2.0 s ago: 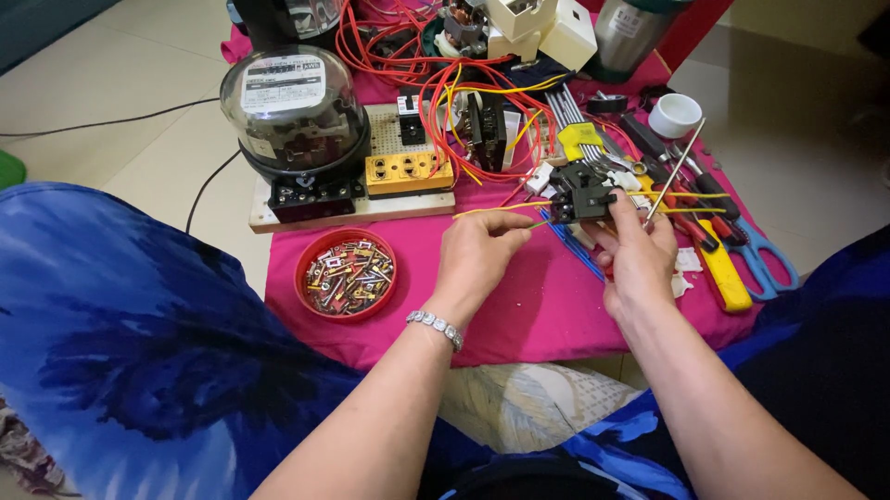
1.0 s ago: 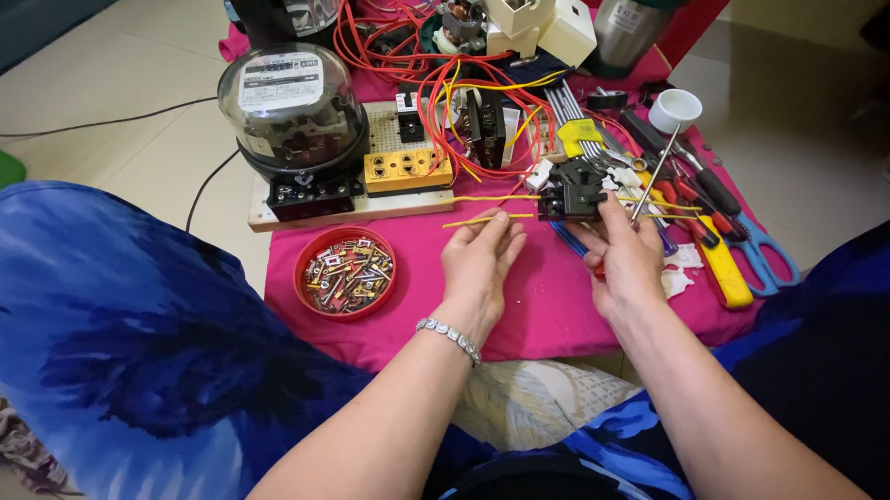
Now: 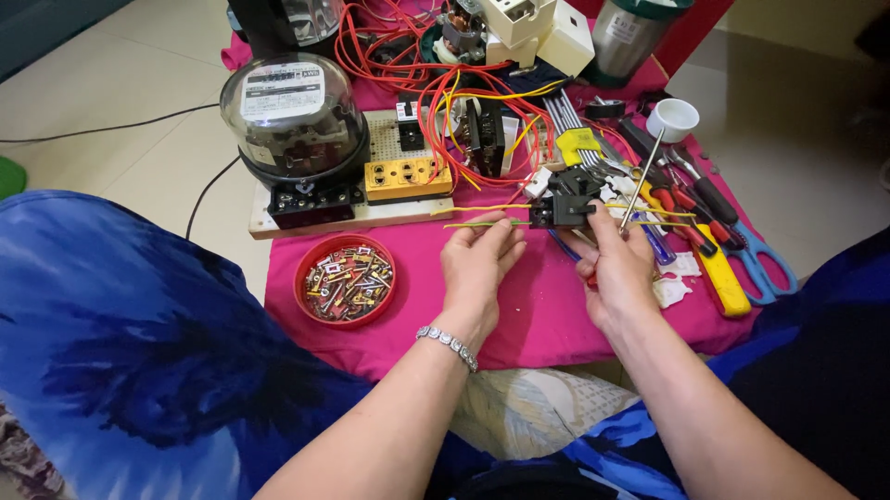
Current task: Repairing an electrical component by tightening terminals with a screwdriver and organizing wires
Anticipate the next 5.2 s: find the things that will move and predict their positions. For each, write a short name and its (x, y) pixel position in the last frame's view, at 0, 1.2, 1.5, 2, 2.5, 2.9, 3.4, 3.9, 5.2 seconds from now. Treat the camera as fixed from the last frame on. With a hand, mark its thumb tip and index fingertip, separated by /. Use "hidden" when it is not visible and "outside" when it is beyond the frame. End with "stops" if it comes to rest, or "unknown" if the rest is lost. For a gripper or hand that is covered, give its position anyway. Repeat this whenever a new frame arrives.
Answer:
black circuit breaker with yellow wires: (562, 211) (538, 217) (539, 217) (539, 220) (535, 221) (521, 210) (466, 188) stops
long red-handled screwdriver: (622, 228) (598, 232) (599, 233) (599, 234) (595, 234) (593, 224) (571, 261) (549, 297) (537, 298)
short yellow-green wire: (487, 224) (460, 224) (461, 220) (463, 227) (457, 228) (442, 222) (392, 212) stops
left hand: (508, 222)/(501, 215) (504, 221)/(500, 217) (498, 211)/(507, 217) (497, 215)/(506, 218) (496, 217)/(505, 222) (476, 210)/(487, 213) (429, 192)/(430, 191) (430, 202)/(431, 198) (435, 199)/(449, 200)
right hand: (597, 198)/(609, 217) (571, 205)/(584, 225) (574, 204)/(586, 222) (575, 212)/(587, 229) (568, 211)/(581, 227) (567, 204)/(575, 224) (558, 282)/(560, 245) (542, 315)/(536, 283) (549, 288)/(515, 287)

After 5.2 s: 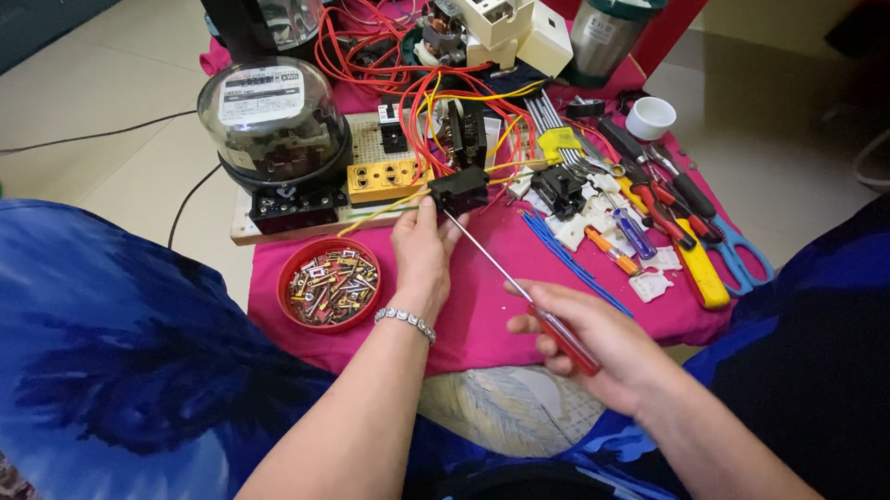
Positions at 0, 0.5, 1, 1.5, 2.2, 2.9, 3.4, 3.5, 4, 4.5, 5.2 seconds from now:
black circuit breaker with yellow wires: (458, 190) (455, 185) (455, 189) (458, 188) (458, 189) (456, 186) (463, 182) (463, 182) (440, 165) (530, 197) (542, 202)
long red-handled screwdriver: (526, 297) (523, 290) (524, 289) (529, 292) (527, 297) (523, 291) (526, 288) (526, 288) (569, 315) (590, 223) (599, 228)
short yellow-green wire: (387, 215) (380, 205) (381, 206) (383, 205) (384, 206) (383, 204) (390, 198) (389, 199) (349, 208) (451, 212) (462, 210)
left hand: (423, 201)/(438, 202) (420, 196)/(434, 196) (419, 199)/(428, 196) (422, 197)/(437, 197) (423, 197)/(439, 201) (422, 194)/(439, 197) (428, 188)/(438, 183) (427, 187)/(440, 184) (395, 180)/(407, 184) (487, 200)/(497, 210) (483, 202)/(500, 201)
right hand: (536, 287)/(504, 287) (530, 300)/(520, 293) (530, 301)/(530, 295) (527, 308)/(533, 302) (527, 315)/(512, 285) (529, 305)/(516, 277) (541, 289)/(510, 271) (545, 286)/(515, 268) (539, 278)/(537, 273) (565, 192)/(563, 215) (580, 200)/(571, 217)

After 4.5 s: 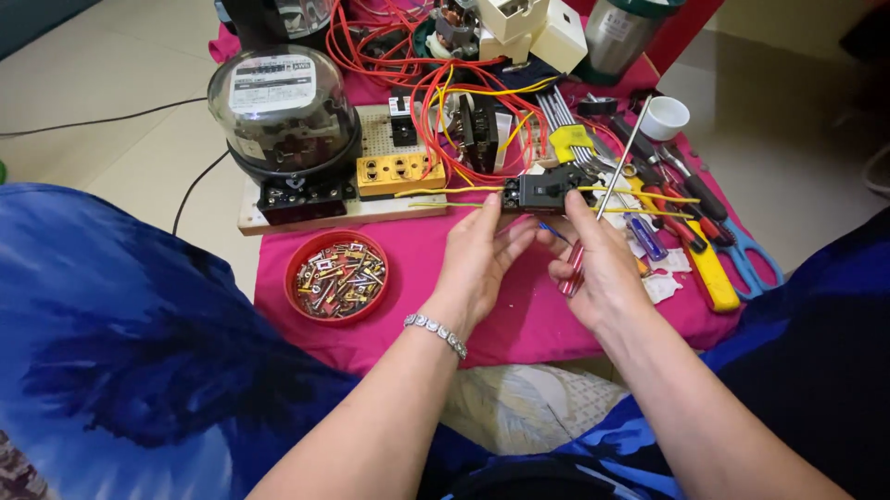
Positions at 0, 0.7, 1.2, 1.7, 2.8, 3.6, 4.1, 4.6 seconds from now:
black circuit breaker with yellow wires: (535, 192) (547, 197) (522, 204) (453, 173) (450, 167) (462, 166) (442, 162) (458, 170)
long red-handled screwdriver: (597, 219) (605, 225) (587, 220) (537, 277) (530, 283) (525, 278) (524, 280) (529, 273)
short yellow-green wire: (455, 204) (466, 202) (433, 204) (378, 203) (374, 203) (383, 196) (362, 194) (381, 196)
left hand: (492, 193)/(501, 204) (488, 195)/(505, 194) (473, 190)/(481, 208) (418, 178)/(418, 175) (412, 172)/(414, 175) (425, 177)/(428, 166) (405, 166)/(407, 164) (422, 166)/(426, 159)
right hand: (573, 187)/(569, 210) (587, 196)/(576, 212) (569, 200)/(557, 221) (534, 301)/(526, 266) (540, 299)/(525, 266) (533, 292)/(515, 267) (530, 295)/(521, 264) (536, 290)/(523, 259)

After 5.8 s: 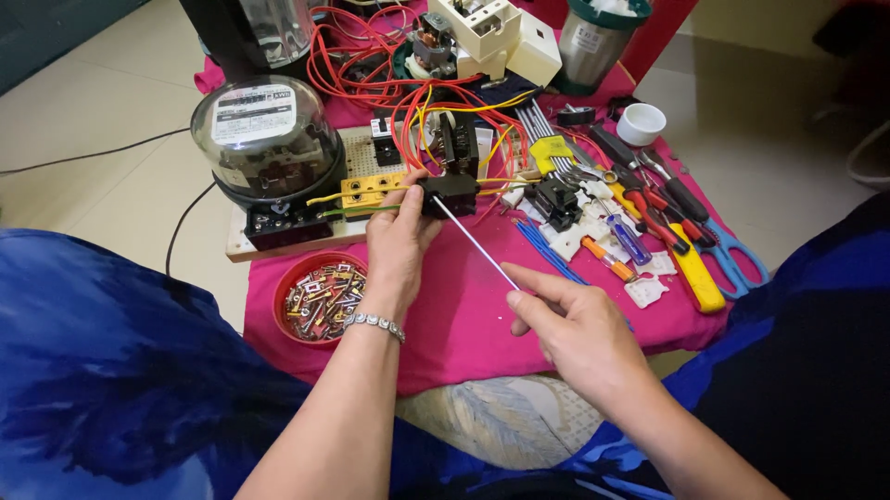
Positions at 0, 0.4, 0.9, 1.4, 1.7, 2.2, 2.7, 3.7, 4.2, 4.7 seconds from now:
black circuit breaker with yellow wires: (448, 194) (447, 197) (404, 177) (489, 203) (501, 218) (504, 231) (543, 228) (361, 163) (380, 185) (354, 154)
long red-handled screwdriver: (516, 289) (513, 284) (520, 293) (546, 229) (555, 228) (564, 233) (604, 225) (582, 218) (577, 219) (569, 227)
short yellow-green wire: (367, 210) (366, 210) (329, 218) (405, 237) (418, 245) (422, 258) (403, 257) (374, 256) (398, 267) (359, 209)
left hand: (414, 191)/(423, 172) (414, 193)/(423, 172) (368, 178)/(369, 162) (443, 198)/(454, 184) (461, 208)/(472, 198) (455, 219)/(476, 213) (534, 267)/(513, 203) (371, 194)/(363, 203) (392, 213)/(397, 217) (384, 204)/(346, 199)
right hand: (518, 306)/(504, 274) (522, 292)/(498, 270) (504, 303)/(500, 276) (509, 205)/(522, 200) (535, 206)/(534, 215) (547, 216)/(543, 235) (584, 201)/(583, 218) (572, 204)/(551, 211) (563, 208)/(546, 212) (552, 215)/(539, 216)

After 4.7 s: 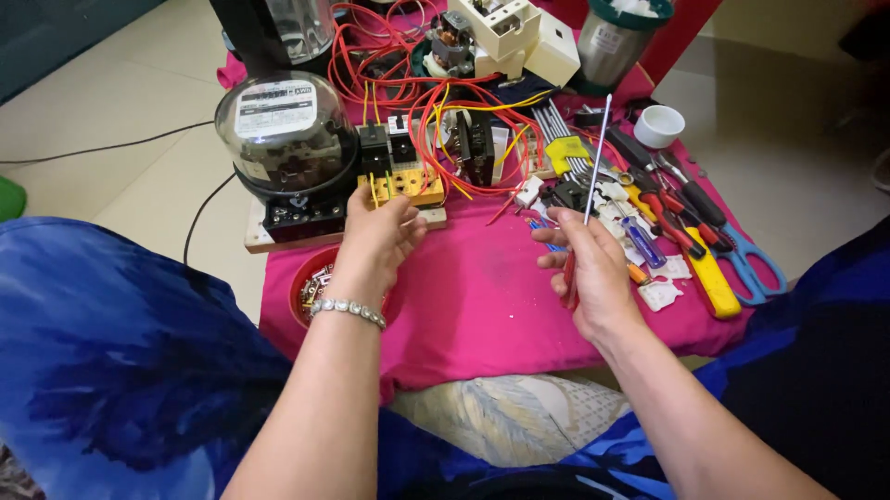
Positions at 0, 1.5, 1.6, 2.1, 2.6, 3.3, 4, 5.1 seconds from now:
long red-handled screwdriver: (585, 222) (606, 253) (601, 254) (596, 264) (591, 260) (594, 260) (586, 254) (581, 256)
bunch of short blue wires: (553, 246) (553, 246) (560, 251) (551, 255) (540, 256) (535, 254) stops
left hand: (399, 195)/(361, 190) (498, 259)/(468, 222) (496, 258)/(471, 226) (494, 259)/(490, 231) (495, 260)/(494, 233) stops
right hand: (568, 210)/(555, 211) (574, 280)/(591, 267) (573, 281)/(586, 267) (574, 279)/(578, 269) (573, 276)/(573, 261) (569, 272)/(577, 264) (570, 264)/(570, 259) (569, 265)/(565, 257)

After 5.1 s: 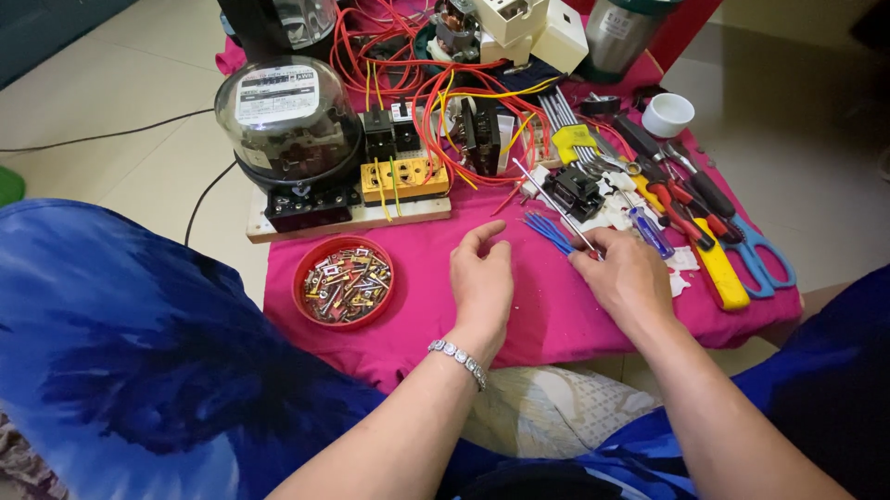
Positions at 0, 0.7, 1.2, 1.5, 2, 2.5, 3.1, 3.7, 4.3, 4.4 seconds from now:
long red-handled screwdriver: (591, 249) (599, 248) (601, 245) (602, 245) (603, 248) (603, 242) (601, 206) (576, 209) (581, 221) (577, 263)
black circuit breaker: (574, 192) (574, 192) (574, 192) (574, 192) (574, 192) (574, 192) (571, 190) (540, 225) (483, 202) (475, 192)
bunch of short blue wires: (558, 237) (562, 236) (561, 236) (563, 240) (563, 241) (565, 242) (571, 259) stops
left hand: (506, 253)/(506, 227) (508, 253)/(507, 227) (509, 253)/(507, 227) (509, 253)/(507, 227) (507, 255)/(506, 229) (508, 254)/(506, 230) (506, 252)/(505, 227) (506, 200)/(514, 226) (462, 207)/(472, 222) (453, 202)/(466, 214)
right hand: (579, 258)/(575, 249) (584, 252)/(584, 249) (580, 247)/(588, 243) (585, 245)/(598, 225) (585, 247)/(607, 225) (584, 242)/(602, 221) (573, 215)/(596, 195) (557, 246)/(549, 203) (579, 258)/(568, 213) (572, 291)/(561, 240)

